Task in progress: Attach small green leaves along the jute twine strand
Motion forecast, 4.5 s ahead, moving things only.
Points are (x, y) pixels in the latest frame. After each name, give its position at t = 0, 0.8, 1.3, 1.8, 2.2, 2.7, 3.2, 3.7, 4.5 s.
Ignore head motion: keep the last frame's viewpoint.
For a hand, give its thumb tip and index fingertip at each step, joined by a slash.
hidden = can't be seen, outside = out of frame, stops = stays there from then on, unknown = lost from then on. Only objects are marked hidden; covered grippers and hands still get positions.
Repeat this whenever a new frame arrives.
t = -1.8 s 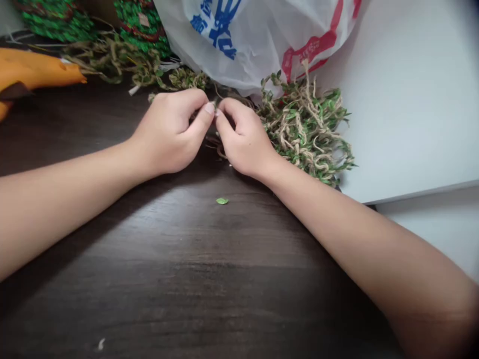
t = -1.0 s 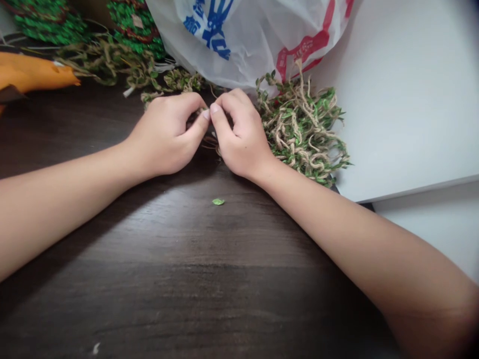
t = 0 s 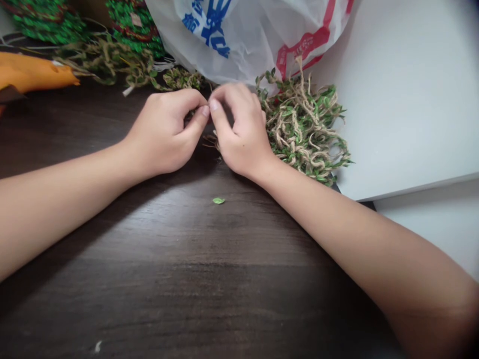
jute twine strand with green leaves: (209, 106) (210, 99) (209, 100) (218, 96) (203, 99) (214, 100) (213, 95) (210, 97) (218, 93)
left hand: (208, 110)/(204, 127) (210, 107)/(206, 128) (208, 105)/(189, 133) (203, 101)/(196, 125) (201, 105)/(201, 117) (212, 113)/(208, 127) (207, 107)/(203, 123) (207, 111)/(201, 127) (194, 96)/(198, 110)
right hand: (209, 93)/(210, 107) (209, 98)/(212, 123) (209, 106)/(207, 120) (240, 71)/(228, 105) (201, 95)/(208, 103) (218, 89)/(216, 107) (214, 102)/(206, 99) (211, 106)/(202, 104) (251, 81)/(228, 81)

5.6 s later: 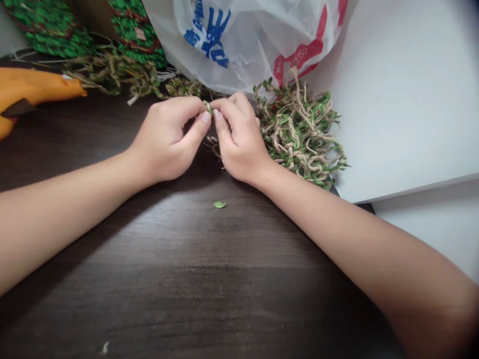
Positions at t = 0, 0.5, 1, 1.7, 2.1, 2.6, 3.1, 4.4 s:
left hand: (209, 116)/(202, 135) (206, 124)/(195, 140) (203, 118)/(204, 123) (202, 115)/(203, 128) (205, 114)/(206, 116) (206, 120)/(206, 116) (200, 111)/(202, 120) (213, 125)/(205, 140)
right hand: (211, 110)/(202, 116) (212, 112)/(207, 121) (216, 101)/(214, 107) (224, 98)/(215, 112) (208, 109)/(210, 122) (211, 107)/(211, 121) (209, 106)/(209, 121) (216, 109)/(210, 115)

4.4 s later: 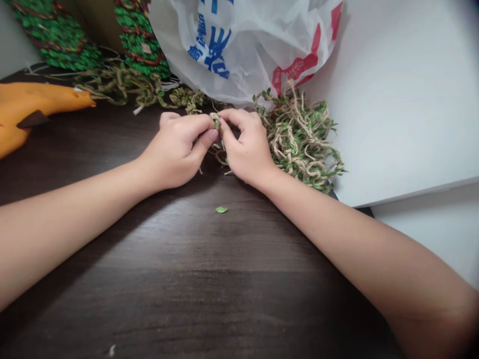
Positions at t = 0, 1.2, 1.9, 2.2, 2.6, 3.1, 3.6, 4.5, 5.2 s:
jute twine strand with green leaves: (216, 121) (211, 126) (210, 118) (211, 121) (214, 126) (213, 123) (211, 121) (205, 123) (213, 120)
left hand: (215, 134)/(207, 147) (210, 130)/(216, 125) (202, 122)/(203, 132) (207, 129)/(198, 143) (215, 134)/(200, 149) (216, 128)/(208, 144) (212, 124)/(201, 142) (193, 112)/(203, 117) (208, 128)/(205, 143)
right hand: (218, 118)/(212, 123) (212, 126)/(211, 134) (215, 117)/(214, 128) (212, 120)/(213, 138) (218, 124)/(215, 141) (214, 136)/(211, 149) (220, 122)/(213, 139) (215, 123)/(214, 136) (221, 113)/(214, 126)

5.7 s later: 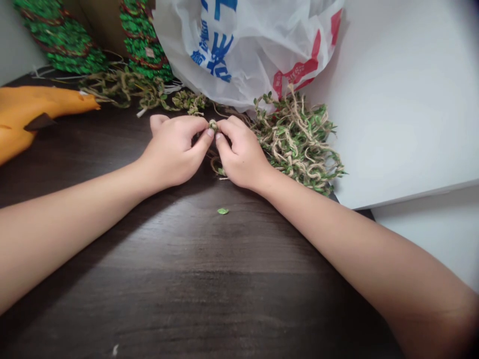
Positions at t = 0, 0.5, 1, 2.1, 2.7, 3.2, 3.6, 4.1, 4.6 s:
left hand: (215, 131)/(206, 149) (203, 135)/(209, 118) (198, 123)/(209, 123) (204, 125)/(205, 133) (207, 127)/(209, 131) (207, 129)/(210, 131) (210, 140)/(214, 138) (203, 132)/(208, 132) (208, 126)/(211, 129)
right hand: (216, 133)/(212, 145) (216, 133)/(215, 146) (214, 127)/(214, 139) (213, 130)/(214, 136) (213, 135)/(211, 140) (215, 131)/(214, 136) (216, 133)/(215, 137) (215, 134)/(211, 135) (217, 121)/(214, 129)

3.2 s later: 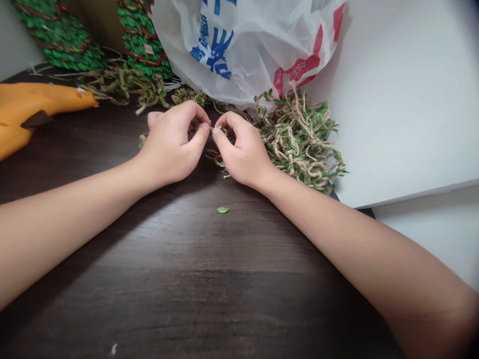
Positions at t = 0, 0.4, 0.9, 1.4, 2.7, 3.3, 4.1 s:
jute twine strand with green leaves: (213, 129) (214, 132) (211, 129) (214, 119) (215, 125) (217, 115) (218, 128)
left hand: (207, 126)/(209, 129) (209, 137)/(214, 136) (202, 130)/(208, 129) (208, 123)/(210, 127) (214, 132)/(206, 147) (204, 118)/(203, 126) (208, 126)/(212, 132)
right hand: (215, 128)/(213, 134) (216, 131)/(215, 135) (214, 132)/(211, 133) (217, 118)/(214, 127) (215, 118)/(219, 140) (230, 109)/(226, 129) (226, 118)/(223, 137)

